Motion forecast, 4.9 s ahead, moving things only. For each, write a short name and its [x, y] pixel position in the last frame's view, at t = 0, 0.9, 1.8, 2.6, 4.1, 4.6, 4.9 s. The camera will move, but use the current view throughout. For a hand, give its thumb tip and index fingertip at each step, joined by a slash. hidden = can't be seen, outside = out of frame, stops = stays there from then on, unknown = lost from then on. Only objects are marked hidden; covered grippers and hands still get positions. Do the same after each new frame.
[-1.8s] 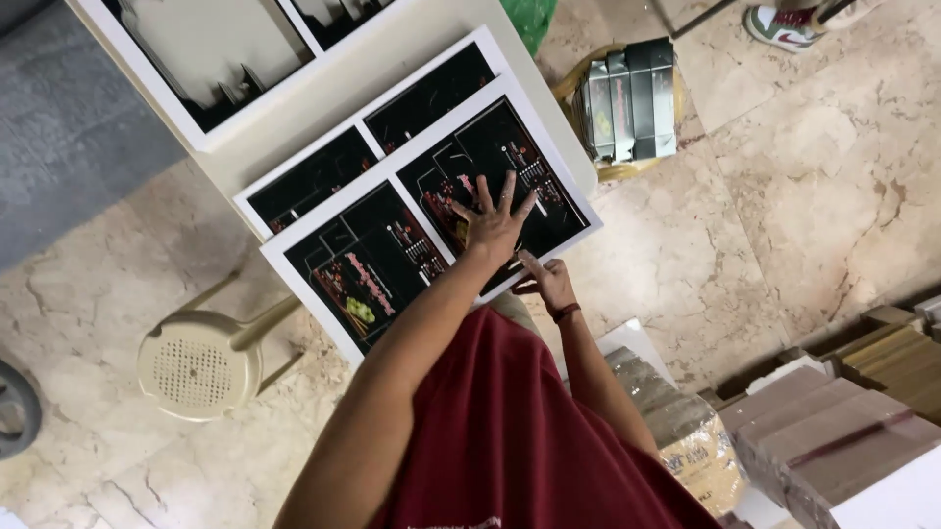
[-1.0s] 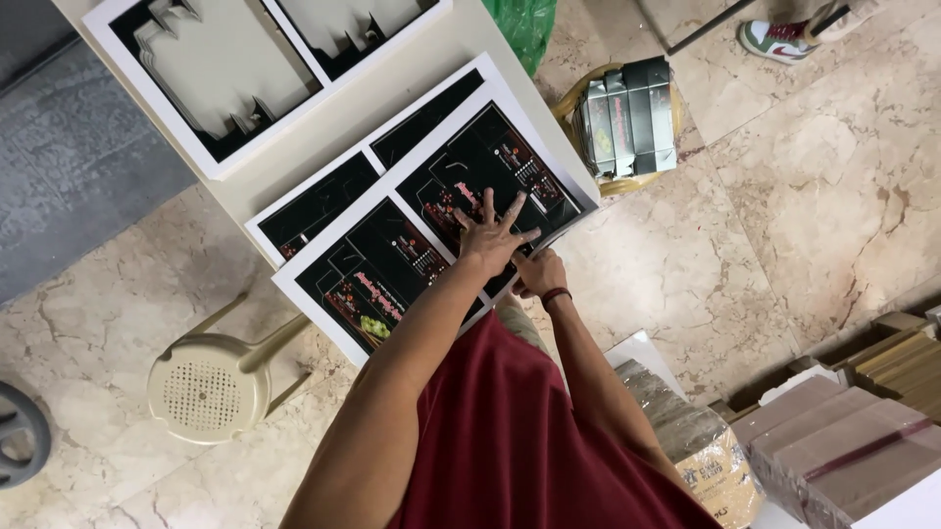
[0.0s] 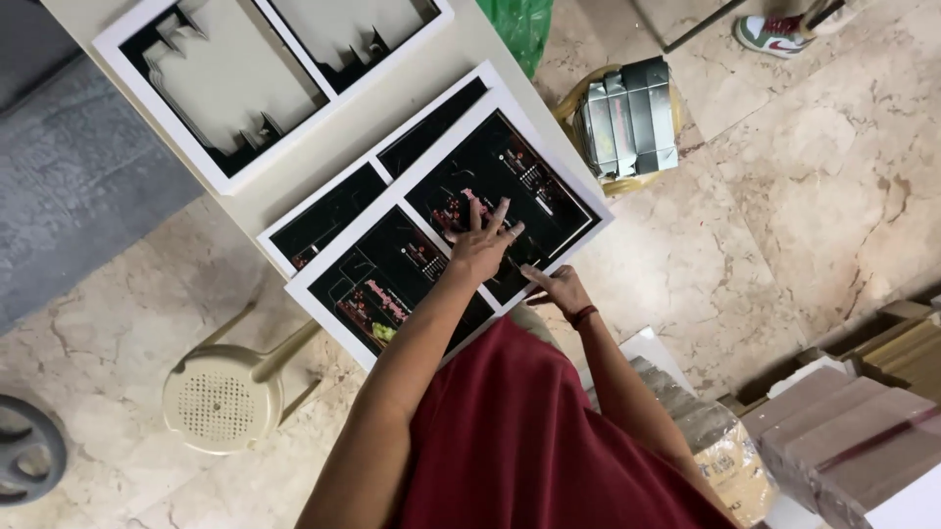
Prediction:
white-bordered die-cut sheet stack: [448, 250] [464, 242] [487, 231] [497, 223] [419, 258] [438, 248] [441, 237]
bunch of black printed box blanks: [503, 203] [496, 199] [564, 179] [672, 113] [634, 117] stops
bunch of black printed box blanks: [390, 294] [415, 287] [439, 286] [442, 262] [364, 294] [389, 290] [392, 279]
left hand: [492, 255]/[521, 226] [583, 257]/[559, 248] [575, 262]/[550, 255] [497, 282]/[460, 247] [439, 296]/[375, 268] [431, 319]/[413, 273] [432, 329]/[450, 271]
right hand: [518, 262]/[527, 282] [586, 220]/[574, 220] [623, 188]/[620, 184] [744, 148]/[728, 148] [452, 313]/[456, 298] [478, 286]/[485, 304] [427, 327]/[443, 328]

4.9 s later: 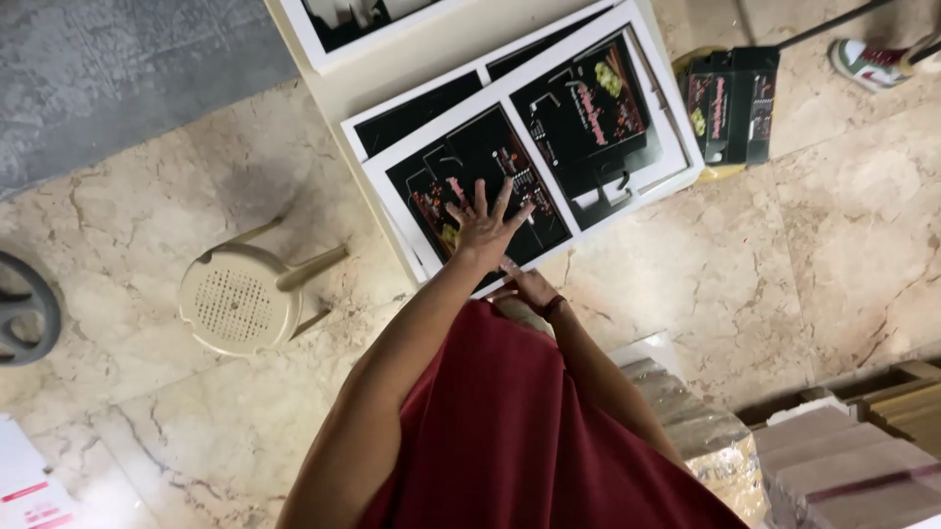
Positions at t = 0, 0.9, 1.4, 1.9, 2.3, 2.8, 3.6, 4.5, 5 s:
white-bordered die-cut sheet stack: [541, 166] [539, 163] [546, 168] [547, 171] [542, 176] [545, 179] [503, 39] outside outside
bunch of black printed box blanks: [476, 201] [478, 203] [479, 208] [483, 210] [478, 214] [477, 213] [491, 231] stops
left hand: [495, 267]/[529, 210] [493, 261]/[532, 213] [495, 256]/[529, 214] [443, 266]/[424, 232] [472, 273]/[410, 268] [445, 270]/[425, 266] [371, 151]/[331, 147] [370, 62]/outside outside
right hand: [492, 264]/[499, 273] [498, 252]/[515, 283] [507, 263]/[502, 265] [562, 284]/[561, 291] [656, 124]/[683, 113] [677, 118]/[686, 107] [677, 14]/outside outside outside

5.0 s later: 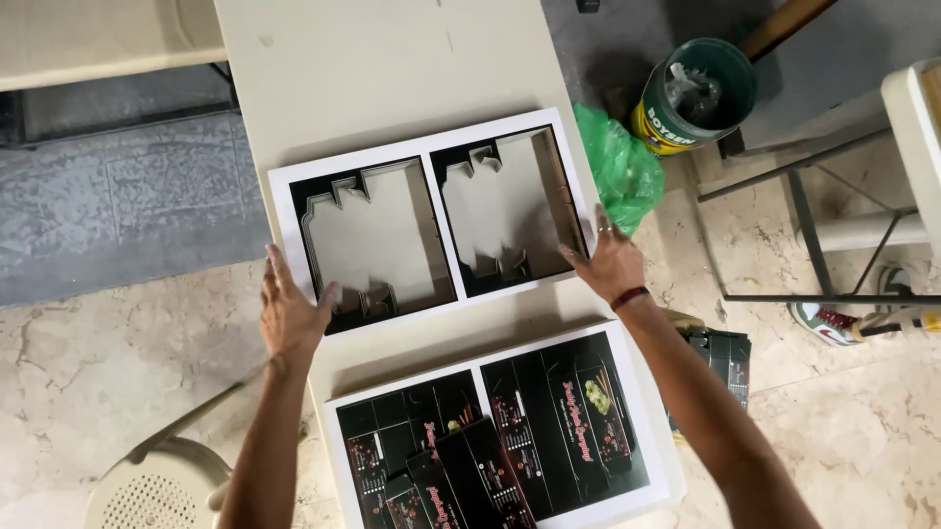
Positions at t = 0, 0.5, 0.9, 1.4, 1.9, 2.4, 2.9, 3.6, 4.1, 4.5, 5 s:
bunch of black printed box blanks: [463, 482] [463, 482] [451, 479] [565, 477] [729, 409] [705, 391] stops
white-bordered die-cut sheet stack: [493, 438] [493, 438] [493, 438] [493, 438] [493, 438] [493, 438] [494, 483] [483, 504] outside outside [514, 521]
left hand: [342, 291]/[281, 247] [320, 370]/[234, 360] outside outside/[533, 517] [747, 460]/[702, 416] outside/[467, 507] outside outside outside outside outside
right hand: [560, 258]/[591, 224] [578, 315]/[599, 291] outside/[522, 489] [663, 523]/[667, 499] [849, 456]/[857, 451] [752, 503]/[747, 502] [624, 466]/[636, 456] [622, 462]/[648, 452] [637, 497]/[649, 478] [651, 510]/[652, 484] outside/[642, 516]

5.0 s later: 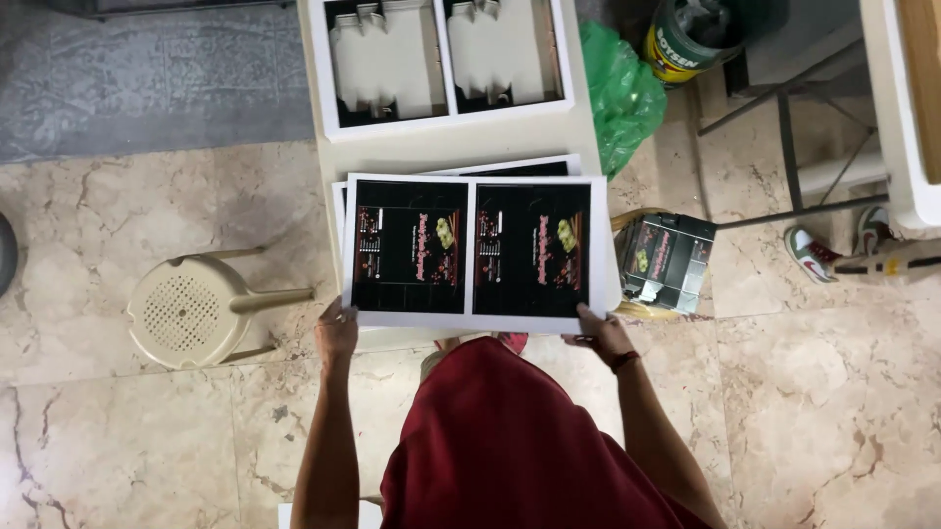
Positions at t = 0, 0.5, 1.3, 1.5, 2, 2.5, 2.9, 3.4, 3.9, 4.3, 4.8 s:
white-bordered die-cut sheet stack: [470, 250] [469, 272] [474, 270] [472, 267] [475, 273] [466, 267] [470, 266] [468, 269] [465, 263] [467, 265] [474, 260]
left hand: [353, 308]/[343, 295] [354, 365]/[344, 355] [565, 290]/[534, 231] [562, 299]/[533, 235] [541, 297]/[535, 236] [548, 281]/[565, 241] [547, 277]/[554, 255] [527, 281]/[547, 265] [489, 283]/[549, 268] [499, 297]/[549, 267] [517, 307]/[558, 272]
right hand: [578, 305]/[581, 308] [580, 311]/[581, 315] [575, 301]/[584, 317] [570, 293]/[592, 302] [552, 293]/[581, 297] [567, 226]/[576, 251] [544, 236]/[572, 245] [639, 284]/[625, 296] [484, 328]/[470, 332] [482, 329]/[476, 332] [527, 318]/[529, 319]

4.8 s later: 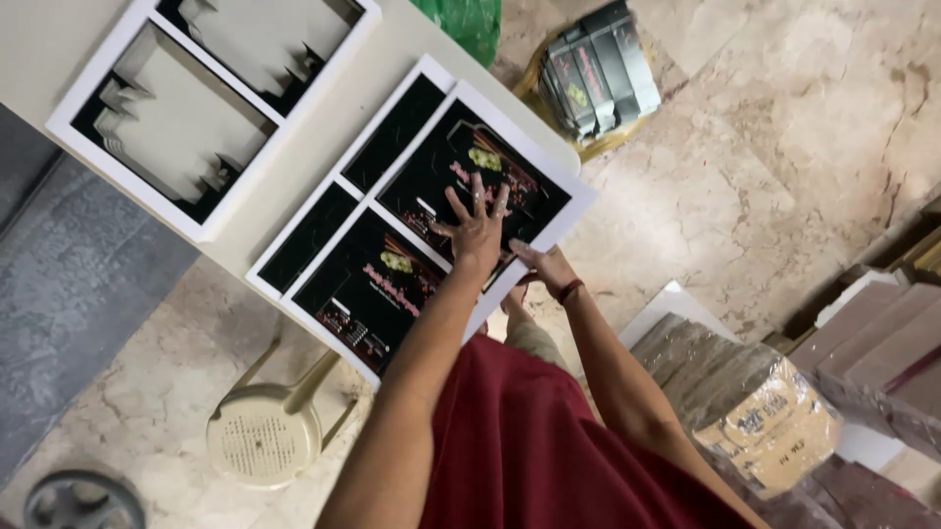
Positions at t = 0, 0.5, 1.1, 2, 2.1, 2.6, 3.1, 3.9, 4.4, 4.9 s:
left hand: [494, 253]/[504, 193] [523, 236]/[499, 174] [512, 233]/[504, 177] [509, 225]/[506, 181] [512, 229]/[505, 178] [343, 252]/[313, 233] [339, 285]/[315, 254] [411, 364]/[410, 293] [436, 347]/[431, 287] [460, 327]/[434, 268]
right hand: [511, 254]/[516, 250] [514, 251]/[519, 272] [514, 237]/[515, 253] [539, 237]/[523, 231] [515, 250]/[519, 244] [471, 318]/[477, 322] [428, 368]/[440, 374] [417, 385]/[420, 385] [429, 352]/[442, 369] [473, 312]/[465, 331]

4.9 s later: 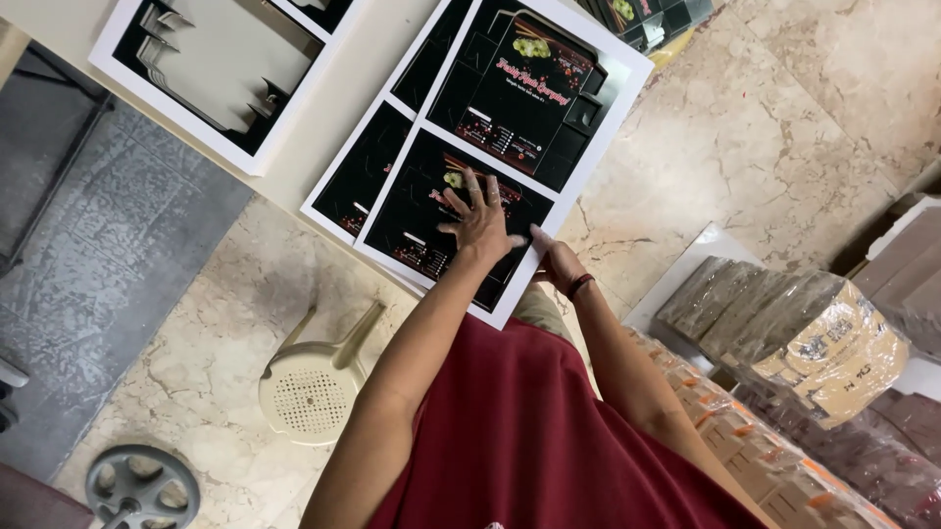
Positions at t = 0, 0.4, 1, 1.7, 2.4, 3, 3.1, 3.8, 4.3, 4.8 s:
white-bordered die-cut sheet stack: [490, 160] [486, 162] [483, 160] [485, 163] [488, 164] [487, 161] [487, 161] [485, 172] [493, 156] [512, 177]
left hand: [520, 239]/[489, 180] [508, 240]/[490, 178] [505, 236]/[492, 179] [493, 248]/[501, 194] [507, 219]/[474, 161] [502, 217]/[477, 165] [497, 233]/[474, 175] [483, 240]/[475, 178] [467, 220]/[477, 187] [468, 122]/[439, 111]
right hand: [530, 227]/[520, 249] [529, 237]/[532, 257] [516, 244]/[517, 256] [511, 235]/[523, 255] [492, 240]/[515, 243] [509, 236]/[527, 253] [508, 236]/[523, 253] [496, 225]/[509, 210] [514, 238]/[521, 242] [568, 188]/[559, 201]

